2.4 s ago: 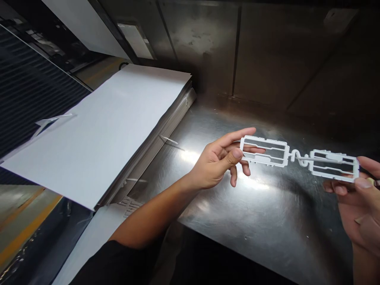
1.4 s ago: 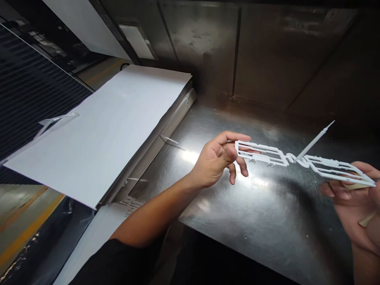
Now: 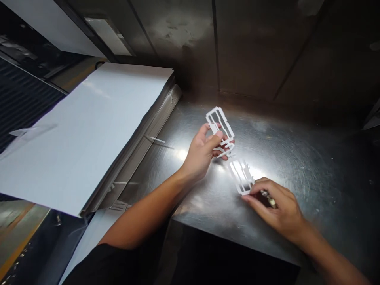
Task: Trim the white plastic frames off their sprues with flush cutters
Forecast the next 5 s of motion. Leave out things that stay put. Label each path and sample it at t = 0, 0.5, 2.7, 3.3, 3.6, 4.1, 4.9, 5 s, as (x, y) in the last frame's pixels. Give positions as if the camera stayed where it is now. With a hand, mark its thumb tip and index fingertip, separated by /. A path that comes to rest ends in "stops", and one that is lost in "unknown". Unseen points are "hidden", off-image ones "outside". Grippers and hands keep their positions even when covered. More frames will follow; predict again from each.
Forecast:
white plastic frames on sprue: (229, 151) (227, 198) (267, 146) (269, 146) (270, 148) (271, 152) (263, 149) (264, 153)
flush cutters with cream handles: (268, 197) (292, 173) (330, 162) (356, 162) (355, 158) (362, 162) (272, 173) (266, 175)
left hand: (228, 126)/(220, 128) (253, 195)/(257, 166) (230, 153)/(233, 130) (234, 155)/(235, 132) (235, 158)/(237, 132) (239, 153)/(243, 138) (247, 158)/(243, 148) (249, 162)/(246, 152)
right hand: (245, 197)/(250, 198) (266, 191)/(265, 163) (306, 162)/(313, 146) (309, 159)/(324, 141) (310, 159)/(321, 144) (315, 159)/(324, 156) (273, 177)/(261, 175) (266, 178)/(255, 176)

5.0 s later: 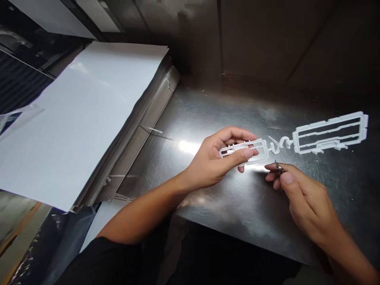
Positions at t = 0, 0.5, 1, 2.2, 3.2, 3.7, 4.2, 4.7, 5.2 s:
white plastic frames on sprue: (282, 144) (287, 157) (288, 157) (272, 164) (270, 164) (268, 165) (273, 166) (266, 151) (271, 158)
single white plastic frame: hidden hidden hidden hidden (223, 194) (210, 184) (217, 198) (226, 204) (229, 207)
flush cutters with cream handles: (280, 170) (277, 170) (278, 170) (248, 185) (341, 164) (321, 166) (304, 168) (289, 170) (287, 170)
left hand: (262, 156)/(257, 143) (269, 166)/(265, 152) (270, 168)/(266, 154) (269, 166)/(253, 171) (271, 163)/(260, 156) (243, 124)/(254, 168) (262, 147)/(257, 162) (264, 160)/(249, 156) (266, 169)/(256, 162)
right hand: (280, 174)/(266, 172) (277, 174)/(273, 189) (278, 174)/(277, 191) (245, 191)/(255, 197) (296, 163)/(294, 161) unknown

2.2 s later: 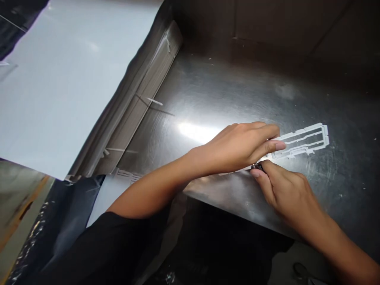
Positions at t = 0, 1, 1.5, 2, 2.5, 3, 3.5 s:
white plastic frames on sprue: (291, 144) (288, 144) (290, 142) (296, 144) (291, 126) (296, 134) (295, 136)
single white plastic frame: hidden (233, 173) (218, 161) (226, 176) (238, 183) (241, 185) (242, 185)
flush cutters with cream handles: (258, 166) outside (353, 148) (330, 150) (310, 152) (308, 152) (307, 152)
left hand: (288, 145)/(266, 151) (298, 139)/(278, 134) (265, 90)/(269, 148) (288, 119)/(273, 140) (290, 135)/(266, 132) (286, 147)/(276, 139) (284, 144)/(277, 139)
right hand: (256, 172)/(262, 180) (321, 144)/(316, 142) unknown

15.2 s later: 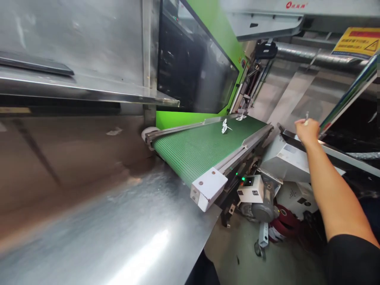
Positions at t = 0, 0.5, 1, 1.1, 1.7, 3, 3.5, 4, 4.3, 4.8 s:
flush cutters with cream handles: (306, 120) (272, 125) (208, 134) (157, 175) (109, 220) (121, 212) (111, 228) (105, 228) (100, 227) (98, 229)
white plastic frames on sprue: (226, 127) (223, 124) (150, 151) (73, 223) outside outside outside outside outside outside
right hand: (291, 119)/(295, 124) (216, 129)/(221, 128) (186, 143)/(188, 137) (135, 188)/(142, 177) (81, 243)/(83, 228) (99, 231)/(118, 219) (84, 250)/(98, 228) (87, 243)/(95, 222) (77, 251)/(77, 230) (76, 252)/(72, 234)

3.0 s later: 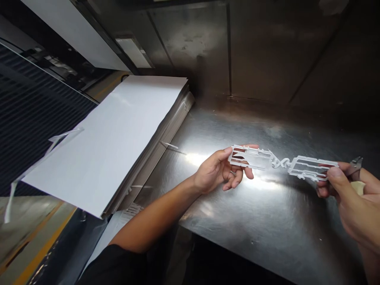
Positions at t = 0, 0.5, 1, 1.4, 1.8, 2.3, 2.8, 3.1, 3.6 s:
flush cutters with cream handles: (353, 171) (351, 182) (358, 179) (364, 177) (372, 181) (361, 178) (352, 176) (365, 179) (361, 176)
white plastic frames on sprue: (281, 163) (270, 158) (272, 158) (265, 157) (266, 158) (271, 158) (269, 158) (264, 158) (263, 163)
left hand: (236, 146)/(258, 150) (228, 139)/(240, 139) (224, 137)/(245, 140) (220, 137)/(240, 139) (220, 139)/(239, 140) (217, 136)/(245, 141) (218, 136)/(244, 141) (222, 137)/(243, 142) (225, 139)/(243, 150)
right hand: (326, 168)/(328, 169) (319, 176)/(326, 165) (325, 173)/(329, 157) (326, 175)/(328, 155) (330, 177)/(333, 156) unknown

